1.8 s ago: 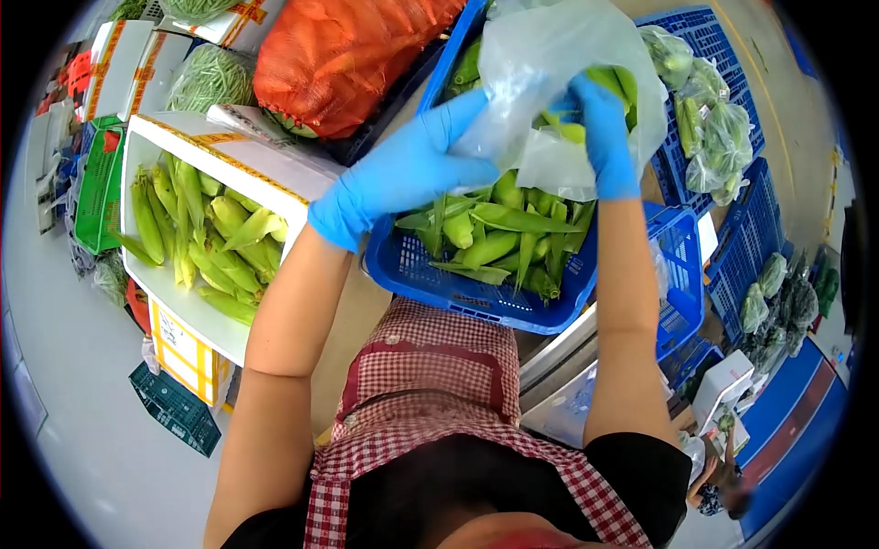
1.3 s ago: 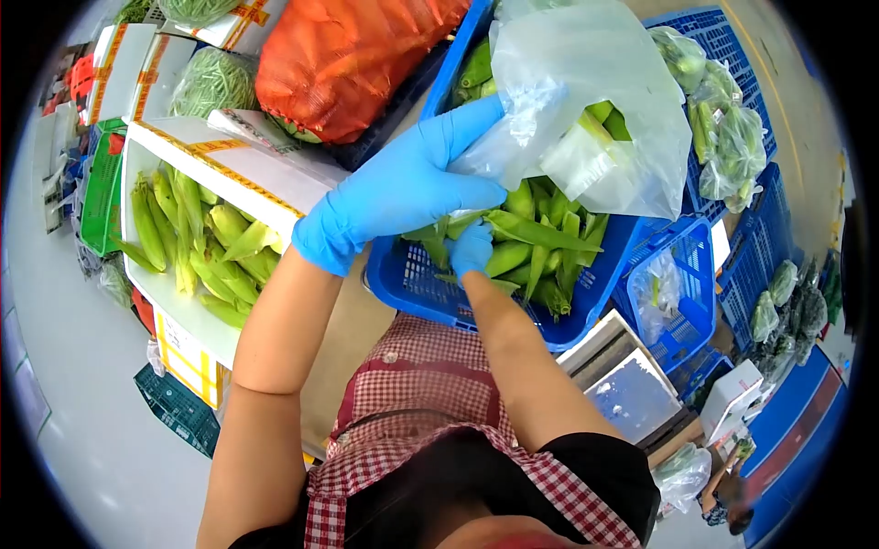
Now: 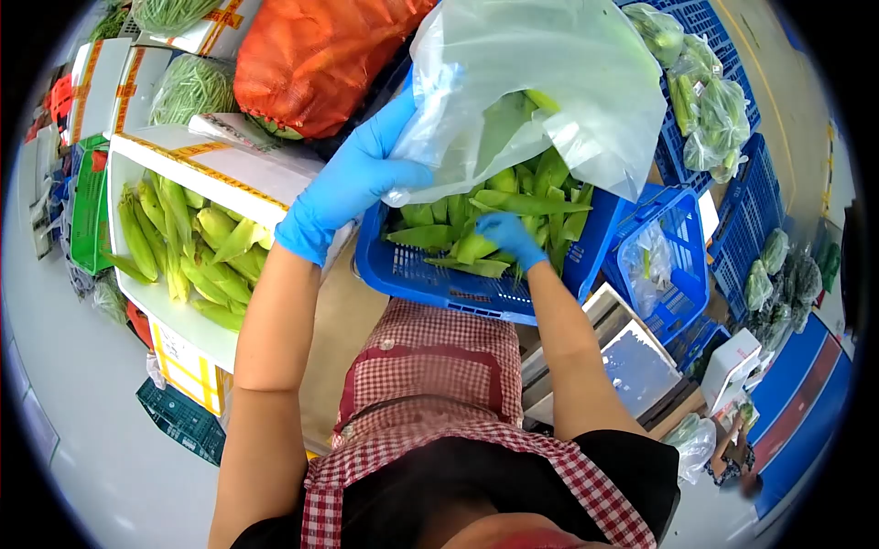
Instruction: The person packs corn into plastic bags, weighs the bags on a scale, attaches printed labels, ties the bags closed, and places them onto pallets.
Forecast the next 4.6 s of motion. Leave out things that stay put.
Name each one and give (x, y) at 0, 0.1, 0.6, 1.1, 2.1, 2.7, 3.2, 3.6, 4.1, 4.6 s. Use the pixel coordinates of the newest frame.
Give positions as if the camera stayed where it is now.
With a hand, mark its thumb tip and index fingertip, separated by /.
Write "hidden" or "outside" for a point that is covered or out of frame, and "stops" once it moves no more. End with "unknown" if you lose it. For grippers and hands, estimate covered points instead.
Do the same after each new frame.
translucent plastic bag: (536, 89) (538, 84) (559, 82) (549, 108) (529, 93) (527, 78) (548, 76) (555, 96) (556, 104) (545, 99)
green ear of corn: (477, 244) (472, 245) (566, 240) (510, 156) hidden hidden hidden hidden hidden hidden
green ear of corn: hidden hidden hidden hidden hidden (491, 222) (537, 220) (557, 79) (551, 97) (563, 106)
green ear of corn: hidden hidden hidden hidden hidden hidden hidden (538, 280) (530, 269) (519, 153)
left hand: (432, 181)/(439, 95) (430, 182)/(446, 96) (432, 216)/(461, 139) (436, 201)/(448, 114) (432, 201)/(443, 110) (431, 174)/(434, 97) (453, 212)/(474, 183) (466, 195)/(477, 131) (461, 197)/(472, 147) (466, 194)/(473, 145)
right hand: (499, 230)/(489, 217) (493, 240)/(482, 223) (572, 165)/(552, 158) (516, 243)/(512, 230) (499, 220)/(497, 203) (488, 222)/(485, 203) (539, 213)/(540, 178) (568, 115)/(558, 119) (539, 279)/(539, 256) (505, 168)/(492, 171)

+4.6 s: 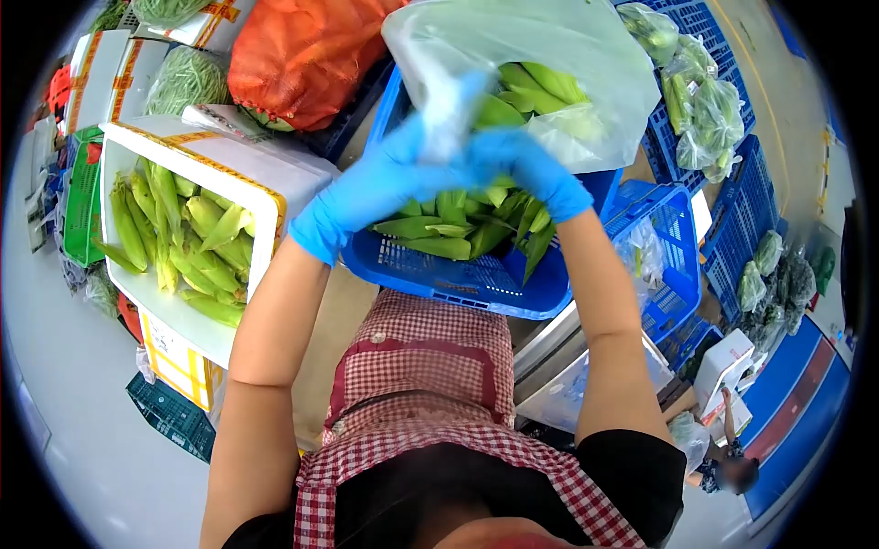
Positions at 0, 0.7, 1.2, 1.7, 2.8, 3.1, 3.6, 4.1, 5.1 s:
green ear of corn: (496, 113) (459, 96) hidden hidden hidden hidden hidden hidden hidden
green ear of corn: hidden (403, 226) (470, 237) (576, 80) hidden hidden hidden hidden hidden
green ear of corn: hidden hidden hidden hidden (562, 96) (546, 87) (557, 95) (563, 104) (557, 112)
green ear of corn: hidden hidden hidden hidden hidden (532, 221) (523, 226) (584, 77) (549, 78)
left hand: (448, 168)/(456, 123) (427, 153)/(436, 109) (430, 170)/(441, 115) (465, 180)/(498, 91) (450, 201)/(471, 146) (441, 190)/(455, 140) (459, 192)/(467, 152) (456, 217)/(470, 166) (438, 223)/(451, 176)
right hand: (491, 150)/(478, 154) (391, 209)/(414, 186) (493, 262)/(470, 239) (634, 70)/(593, 62) (562, 156)/(537, 143) (534, 178)/(543, 177) (539, 235)/(523, 232) (506, 164)/(486, 166) (554, 304)/(527, 278)

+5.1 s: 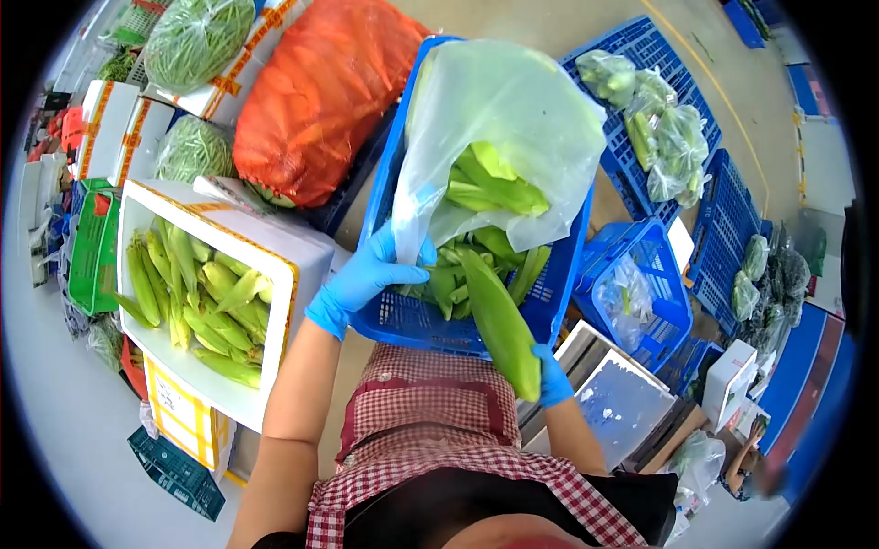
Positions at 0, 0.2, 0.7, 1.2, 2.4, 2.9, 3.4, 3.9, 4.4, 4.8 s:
translucent plastic bag: (501, 140) (502, 139) (502, 148) (538, 340) (622, 434) stops
green ear of corn: (501, 323) (500, 208) (510, 219) (701, 526) (688, 497) hidden hidden hidden hidden hidden
green ear of corn: hidden hidden hidden hidden hidden hidden hidden (454, 191) (464, 188) (492, 285)
green ear of corn: hidden hidden hidden hidden hidden hidden hidden (483, 195) (493, 218) (596, 377)
left hand: (424, 278)/(431, 243) (425, 291)/(441, 249) (419, 213)/(418, 241) unknown
right hand: (530, 340)/(506, 323) (524, 225)/(503, 211) (577, 298)/(579, 291) (724, 494)/(728, 493) (598, 539)/(595, 541) (608, 534)/(628, 529) (587, 477)/(596, 462) (516, 241)/(517, 234) (502, 200)/(496, 204) (603, 387)/(583, 367)

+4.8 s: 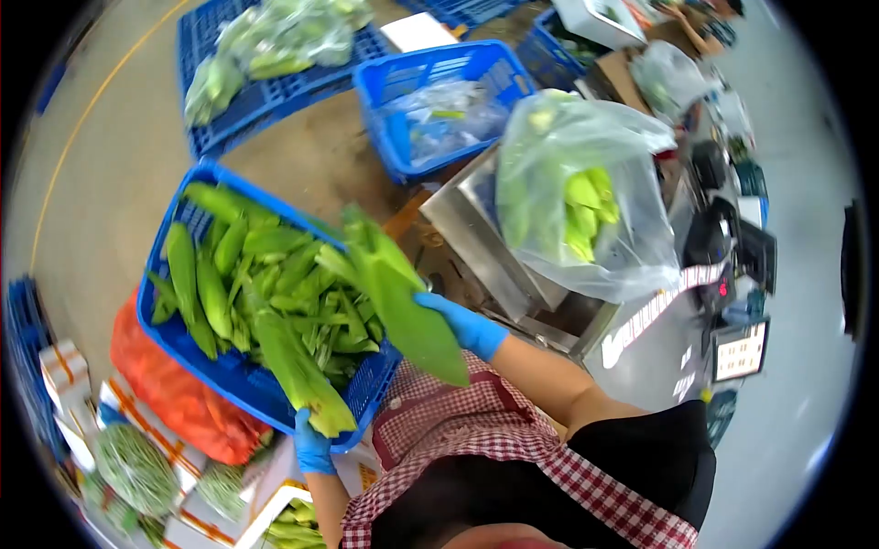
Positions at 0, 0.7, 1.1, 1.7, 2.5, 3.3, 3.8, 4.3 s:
green ear of corn: (299, 368) (615, 201) (613, 200) hidden hidden hidden hidden hidden
green ear of corn: (405, 302) (642, 190) (637, 199) (637, 199) hidden hidden hidden hidden
green corn husk leaf: hidden hidden (614, 227) (576, 251) hidden hidden hidden hidden
green ear of corn: hidden hidden hidden hidden (254, 293) (247, 290) (344, 288) (689, 250)
green ear of corn: hidden hidden hidden hidden hidden (319, 296) (503, 222) (658, 220)
left hand: (303, 407)/(311, 383) (617, 220)/(603, 200) (613, 235)/(607, 225) (577, 220)/(574, 206) (323, 333)/(319, 335) (267, 293)/(254, 272) (298, 326)/(280, 292) (653, 263)/(667, 242)
right hand: (421, 294)/(401, 298) (631, 218)/(627, 215) (624, 235)/(624, 228) (636, 315)/(614, 306) (471, 302)/(460, 294) (317, 303)/(328, 298) (500, 295)/(470, 257) (632, 238)/(631, 229)

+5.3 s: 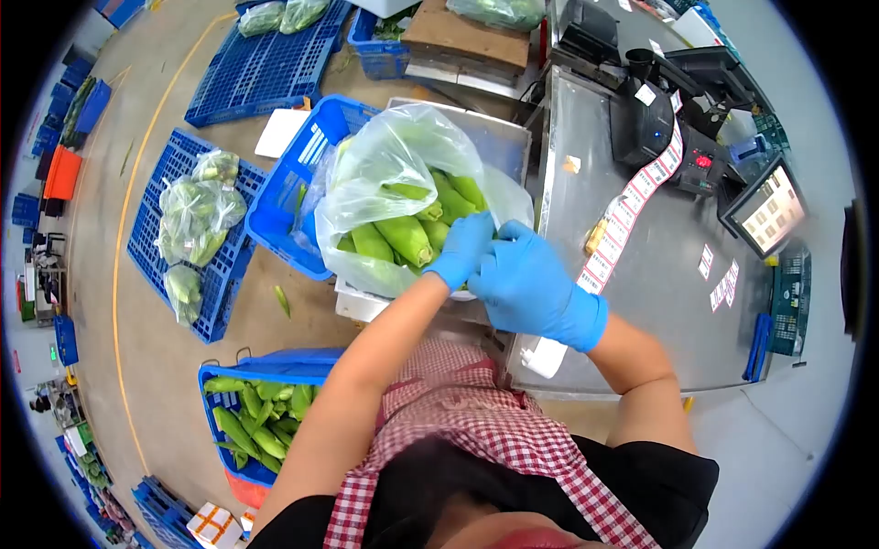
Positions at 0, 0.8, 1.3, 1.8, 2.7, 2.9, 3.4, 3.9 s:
translucent plastic bag: (412, 203) (425, 208) (433, 202) stops
green ear of corn: hidden hidden hidden (293, 435) (300, 441) (318, 407) (402, 283) (433, 215)
green ear of corn: (259, 434) (259, 434) (259, 434) (259, 434) (294, 403) (357, 341) (456, 237) (498, 207)
left hand: (497, 246)/(490, 226) (374, 264)/(370, 245) (289, 406)/(287, 401) (289, 431)/(279, 441) (297, 450)/(304, 429) (306, 425)/(326, 393) (392, 253)/(419, 263) (442, 210)/(435, 197)
right hand: (492, 288)/(492, 286) (496, 284)/(483, 270) (340, 431)/(318, 417) (312, 418)/(303, 410) (301, 417)/(306, 407) (362, 402)/(351, 357) (462, 227)/(452, 225) (506, 237)/(538, 197)

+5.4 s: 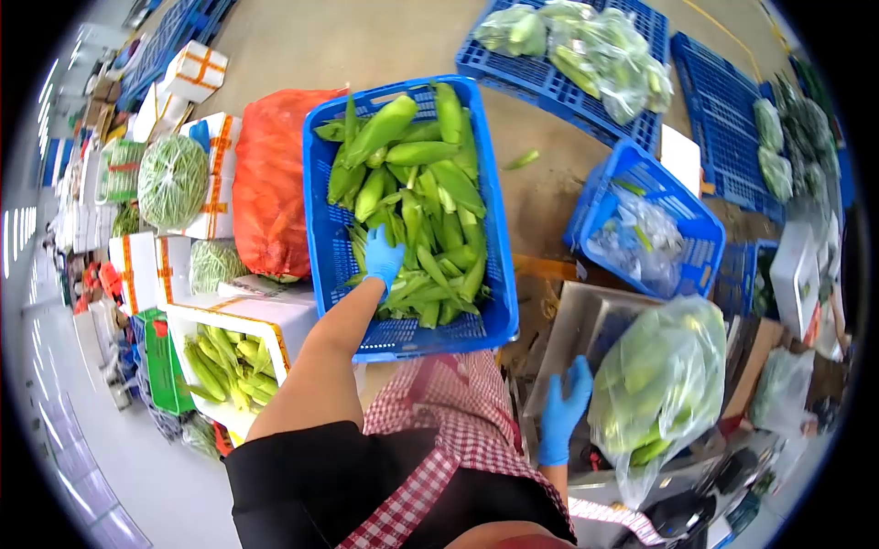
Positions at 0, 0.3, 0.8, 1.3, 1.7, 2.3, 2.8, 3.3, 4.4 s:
translucent plastic bag: (659, 384) (659, 384) (659, 384) (659, 384) (659, 384) (659, 384) (659, 384) (656, 389) (673, 409)
large green ear of corn: (382, 129) (386, 123) (447, 186) (525, 324) (624, 482) (664, 453) (655, 463) (655, 463) (693, 483)
green ear of corn: hidden hidden (357, 147) (406, 137) (538, 284) (671, 505) (673, 480) (714, 477) (744, 510)
left hand: (400, 243)/(381, 223) (382, 158)/(370, 131) (445, 201)/(443, 188) (429, 165)/(434, 144) (544, 281)/(548, 258) (677, 468)/(667, 464) (669, 459)/(668, 444) (681, 447)/(702, 445) (762, 425)/(752, 434)
right hand: (558, 380)/(581, 363) (490, 343)/(498, 325) (455, 234)/(470, 218) (529, 336)/(532, 313) (653, 493)/(644, 462) (667, 472)/(670, 466) (643, 516)/(636, 531) (634, 499)/(633, 497) (666, 528)/(675, 523)

